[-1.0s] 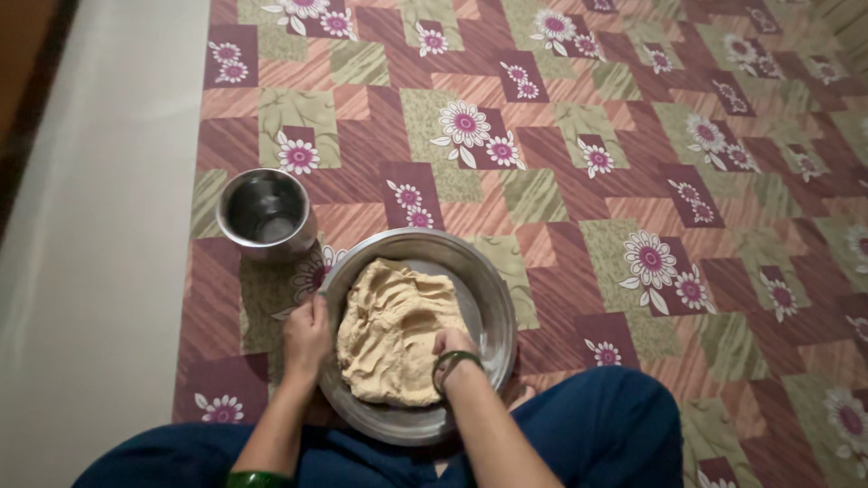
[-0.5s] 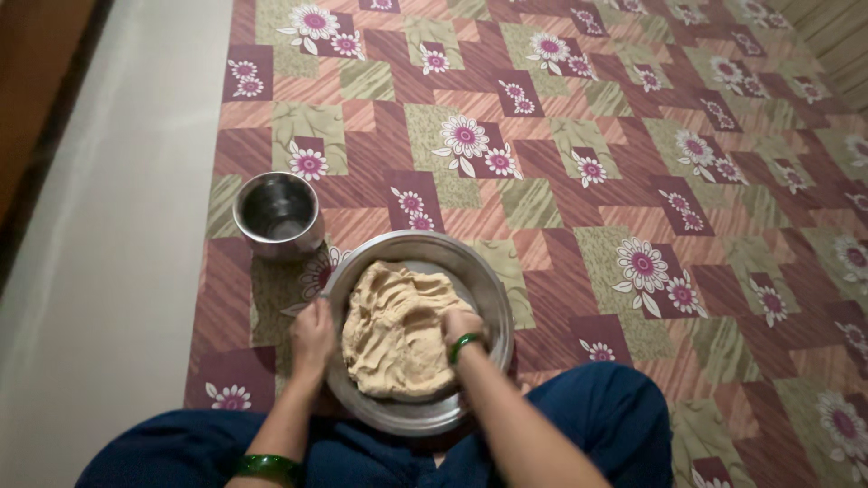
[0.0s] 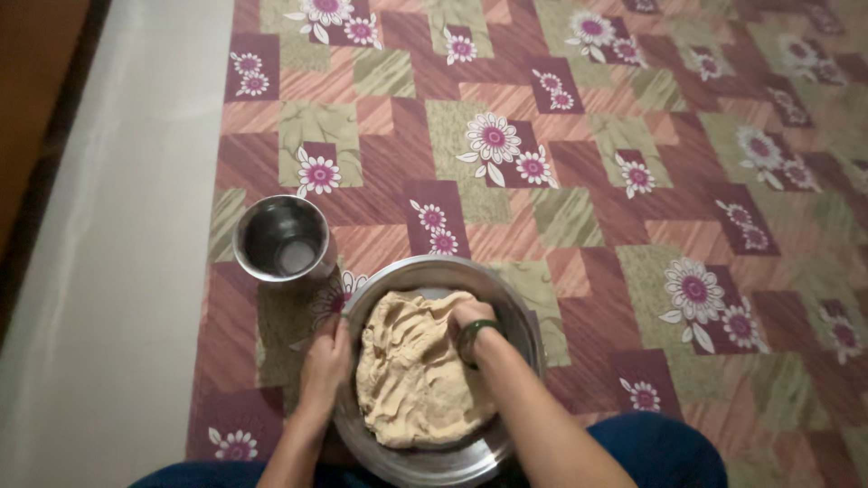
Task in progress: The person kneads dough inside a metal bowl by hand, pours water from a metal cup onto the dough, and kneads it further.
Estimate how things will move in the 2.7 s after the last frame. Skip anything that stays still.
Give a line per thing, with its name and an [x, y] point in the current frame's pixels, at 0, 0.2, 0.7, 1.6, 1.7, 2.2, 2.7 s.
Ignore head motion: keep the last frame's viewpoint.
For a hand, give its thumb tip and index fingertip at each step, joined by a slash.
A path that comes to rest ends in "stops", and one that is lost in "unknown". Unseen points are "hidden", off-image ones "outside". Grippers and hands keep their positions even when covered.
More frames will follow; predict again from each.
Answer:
beige dough: [422, 369] [423, 368] [442, 364] [440, 352] [440, 352] [439, 349] [433, 354]
left hand: [342, 321]/[343, 320] [339, 325]/[343, 323] [342, 327]/[352, 343] [350, 314]/[358, 316] [352, 314]/[359, 314] [348, 317]/[358, 323] [341, 318]/[349, 324]
right hand: [453, 319]/[453, 317] [450, 310]/[448, 304] [422, 358]/[427, 358] [426, 417]/[432, 414] [413, 422]/[425, 421] [381, 390]/[391, 392] [402, 383]/[404, 385]

